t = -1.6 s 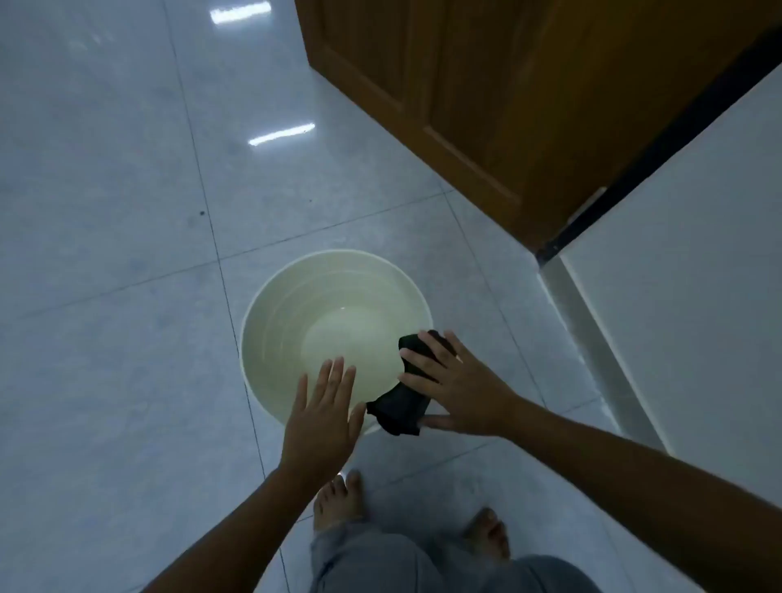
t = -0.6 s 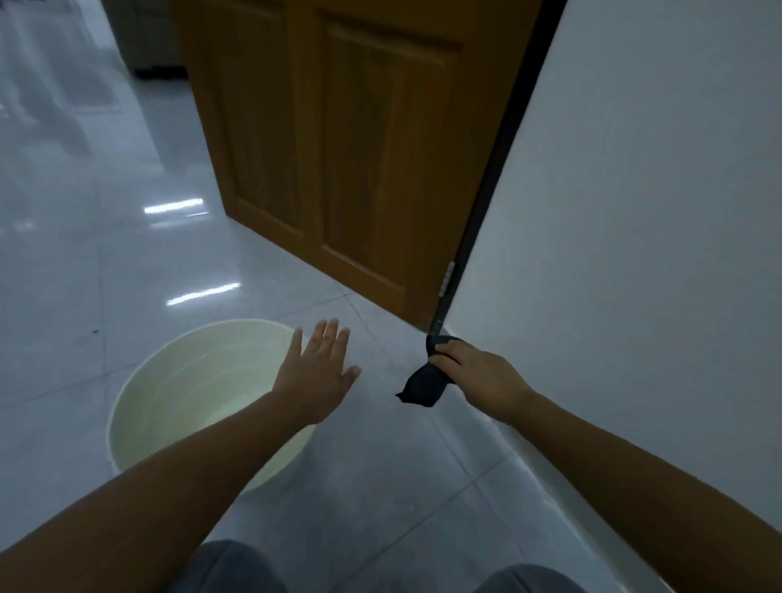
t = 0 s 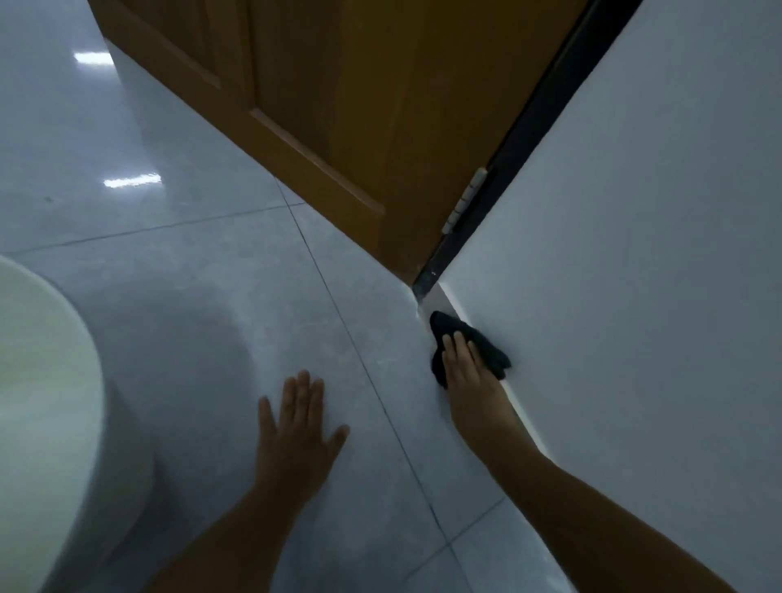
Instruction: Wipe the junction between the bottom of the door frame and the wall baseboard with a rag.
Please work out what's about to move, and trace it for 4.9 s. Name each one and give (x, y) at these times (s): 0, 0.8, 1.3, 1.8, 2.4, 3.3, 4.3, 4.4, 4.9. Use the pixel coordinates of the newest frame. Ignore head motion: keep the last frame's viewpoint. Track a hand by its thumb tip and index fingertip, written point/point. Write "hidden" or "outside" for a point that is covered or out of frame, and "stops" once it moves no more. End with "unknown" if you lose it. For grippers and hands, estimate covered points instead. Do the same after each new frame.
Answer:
black cleaning rag: (463, 350) (453, 422) (443, 401) (405, 315) (420, 329) (416, 327) (498, 489) (506, 506) (407, 318)
right hand: (450, 379)/(444, 340) (422, 435)/(448, 396) (427, 426)/(446, 380) (394, 333)/(396, 305) (426, 358)/(422, 331) (388, 343)/(404, 306) (479, 503)/(480, 448) (487, 512)/(488, 461) (392, 334)/(396, 305)

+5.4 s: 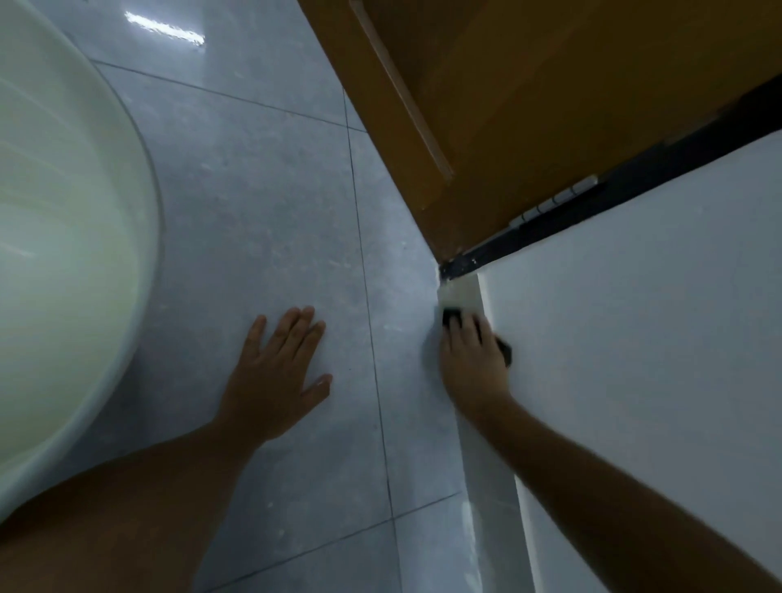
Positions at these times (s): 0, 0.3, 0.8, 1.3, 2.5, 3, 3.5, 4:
black cleaning rag: (474, 336) (471, 430) (448, 410) (449, 446) outside (458, 495) outside (455, 476)
left hand: (325, 374)/(312, 326) (323, 376)/(311, 329) (322, 375)/(312, 329) (322, 376)/(311, 330) (377, 521)/(360, 463) (378, 522)/(360, 462) (372, 523)/(363, 463) (370, 520)/(361, 462)
right hand: (452, 352)/(457, 318) (454, 444)/(454, 410) (420, 408)/(436, 380) (425, 443)/(443, 417) outside (429, 484)/(457, 454) outside (434, 474)/(448, 432)

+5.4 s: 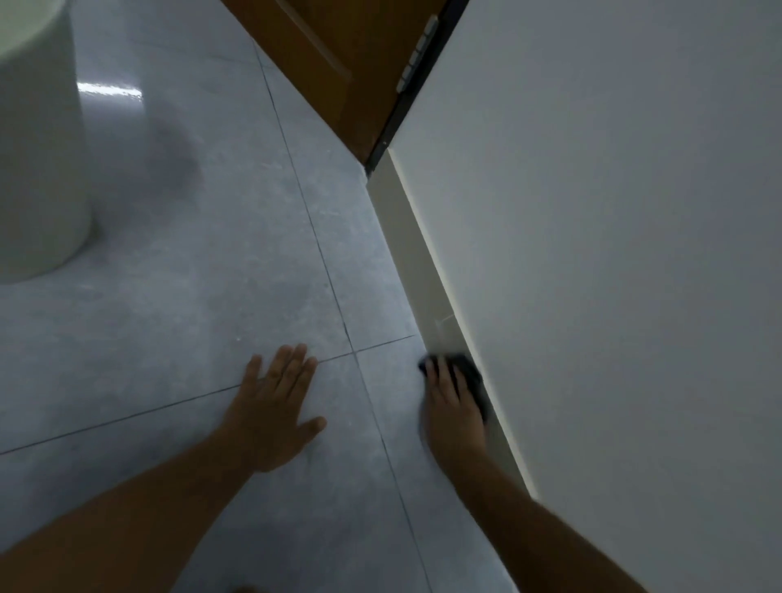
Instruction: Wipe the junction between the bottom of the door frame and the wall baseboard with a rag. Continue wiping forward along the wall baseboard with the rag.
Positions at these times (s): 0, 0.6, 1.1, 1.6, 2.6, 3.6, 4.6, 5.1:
black cleaning rag: (456, 380) (486, 467) (423, 289) (488, 481) outside (488, 579) (448, 504) (471, 513)
left hand: (323, 409)/(298, 373) (319, 405)/(300, 368) (315, 420)/(304, 366) (320, 409)/(300, 371) (384, 455)/(372, 400) (350, 415)/(332, 369) (346, 413)/(331, 371) (344, 413)/(330, 373)
right hand: (433, 397)/(436, 368) (472, 493)/(466, 458) (402, 306)/(401, 283) (492, 462)/(495, 437) outside (466, 575)/(479, 546) (427, 517)/(425, 475) (440, 543)/(462, 485)

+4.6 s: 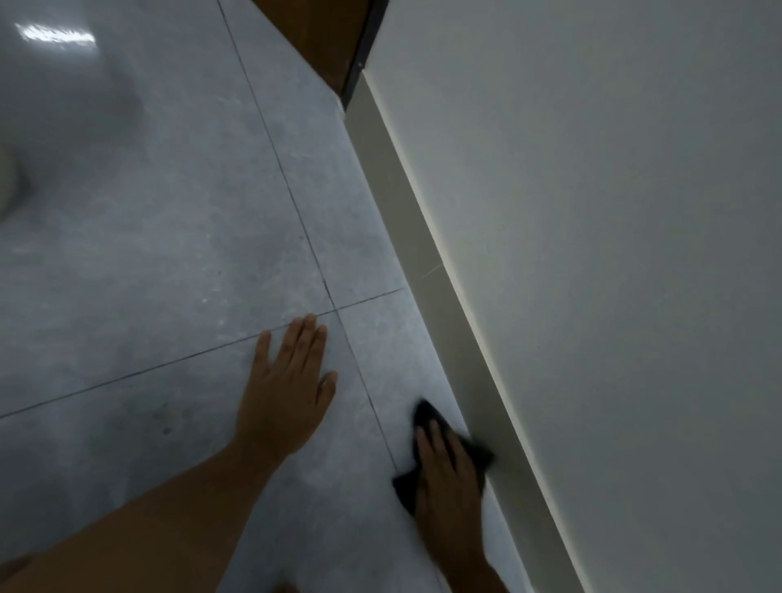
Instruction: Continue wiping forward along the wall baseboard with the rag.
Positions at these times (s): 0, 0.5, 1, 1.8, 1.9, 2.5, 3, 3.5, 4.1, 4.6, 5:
black cleaning rag: (440, 459) (467, 468) (473, 488) (517, 490) (540, 554) (513, 557) outside (515, 590) (488, 505) outside (461, 452)
left hand: (329, 373)/(313, 331) (328, 373)/(312, 332) (361, 410)/(346, 364) (356, 413)/(342, 367) (357, 422)/(343, 374) (399, 452)/(381, 401) (399, 452)/(381, 399) (398, 453)/(381, 399) (392, 449)/(380, 399) (336, 375)/(318, 330) (320, 343)/(299, 298)
right hand: (419, 471)/(417, 430) (433, 494)/(456, 439) (443, 488)/(461, 443) (531, 549)/(506, 485) outside/(526, 549) (486, 555)/(491, 503) outside outside/(500, 565) (449, 486)/(473, 459) outside (417, 441)/(445, 414)

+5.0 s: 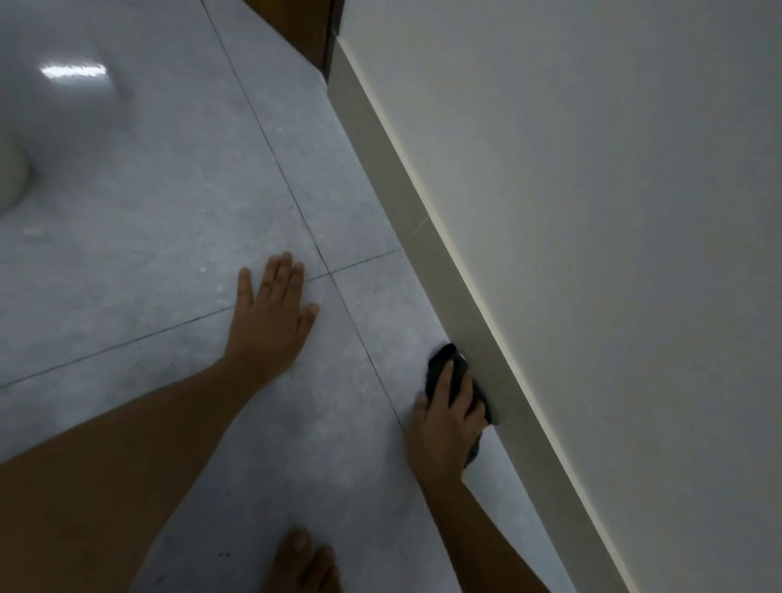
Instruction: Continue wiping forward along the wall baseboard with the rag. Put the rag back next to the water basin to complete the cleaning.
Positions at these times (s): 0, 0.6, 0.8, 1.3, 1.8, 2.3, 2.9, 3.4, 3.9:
black cleaning rag: (456, 394) (455, 404) (392, 272) (409, 325) hidden hidden hidden hidden hidden
left hand: (314, 304)/(293, 265) (302, 300)/(282, 264) (302, 300)/(282, 265) (262, 273)/(242, 292) outside outside outside outside outside
right hand: (419, 397)/(447, 370) (405, 418)/(414, 390) (378, 300)/(388, 286) (418, 348)/(407, 324) (245, 54)/outside outside outside outside (69, 178)/(120, 132)

